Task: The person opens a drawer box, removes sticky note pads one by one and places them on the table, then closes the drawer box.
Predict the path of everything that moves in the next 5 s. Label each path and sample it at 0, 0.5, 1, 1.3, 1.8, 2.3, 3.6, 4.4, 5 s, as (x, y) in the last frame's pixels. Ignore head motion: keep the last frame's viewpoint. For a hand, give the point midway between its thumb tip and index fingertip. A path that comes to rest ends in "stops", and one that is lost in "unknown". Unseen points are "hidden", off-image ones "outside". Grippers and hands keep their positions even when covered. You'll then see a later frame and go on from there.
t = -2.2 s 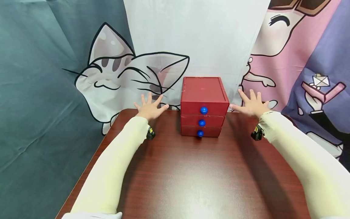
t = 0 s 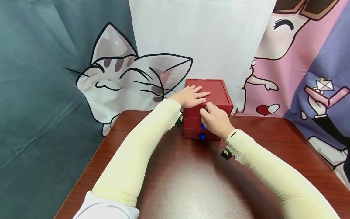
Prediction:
red drawer with blue knob: (207, 112) (207, 113) (207, 114) (208, 116) (208, 117) (209, 119) (209, 122) stops
right hand: (204, 115) (204, 115) (204, 118) (205, 120) (205, 123) (206, 125) (207, 131) (207, 134) (208, 112)

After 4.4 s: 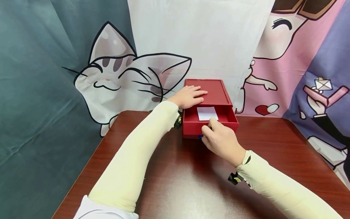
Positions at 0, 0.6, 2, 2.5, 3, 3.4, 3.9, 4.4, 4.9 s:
white sticky note pad: (207, 113) (207, 113) (205, 114) (205, 115) (205, 113) (206, 114) (208, 116) (212, 114) (220, 112)
right hand: (206, 134) (208, 111) (206, 117) (207, 118) (206, 116) (210, 116) (214, 118) (218, 113) (228, 107)

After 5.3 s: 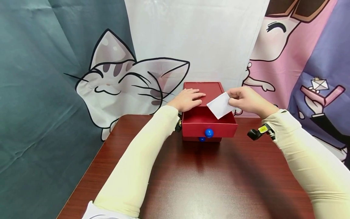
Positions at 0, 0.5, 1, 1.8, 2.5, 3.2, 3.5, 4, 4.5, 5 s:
white sticky note pad: (221, 105) (231, 100) (238, 99) (244, 103) (242, 118) (238, 127) (237, 130) (235, 136) (238, 142) (236, 140)
right hand: (228, 101) (238, 95) (246, 95) (252, 99) (244, 113) (242, 124) (237, 131) (239, 142) (239, 148) (233, 140)

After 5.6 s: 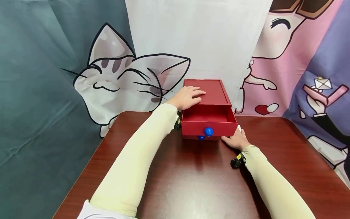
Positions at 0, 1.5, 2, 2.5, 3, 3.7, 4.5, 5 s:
right hand: (224, 132) (249, 111) (243, 110) (216, 124) (203, 135) (207, 136) (205, 133) (204, 129)

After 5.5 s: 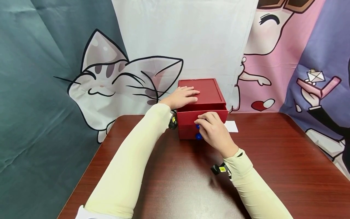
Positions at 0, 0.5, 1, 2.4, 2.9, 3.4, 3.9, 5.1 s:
right hand: (198, 124) (197, 122) (197, 120) (197, 115) (197, 115) (197, 116) (205, 115) (198, 126)

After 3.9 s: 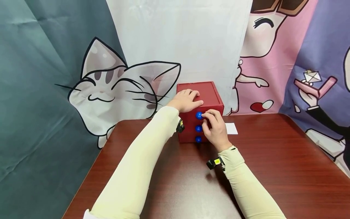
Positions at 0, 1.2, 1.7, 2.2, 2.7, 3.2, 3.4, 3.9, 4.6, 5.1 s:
red drawer with blue knob: (199, 128) (200, 128) (200, 130) (200, 133) (200, 134) (201, 136) stops
right hand: (203, 118) (197, 129) (198, 131) (199, 135) (199, 139) (199, 141) (199, 141) (200, 143) stops

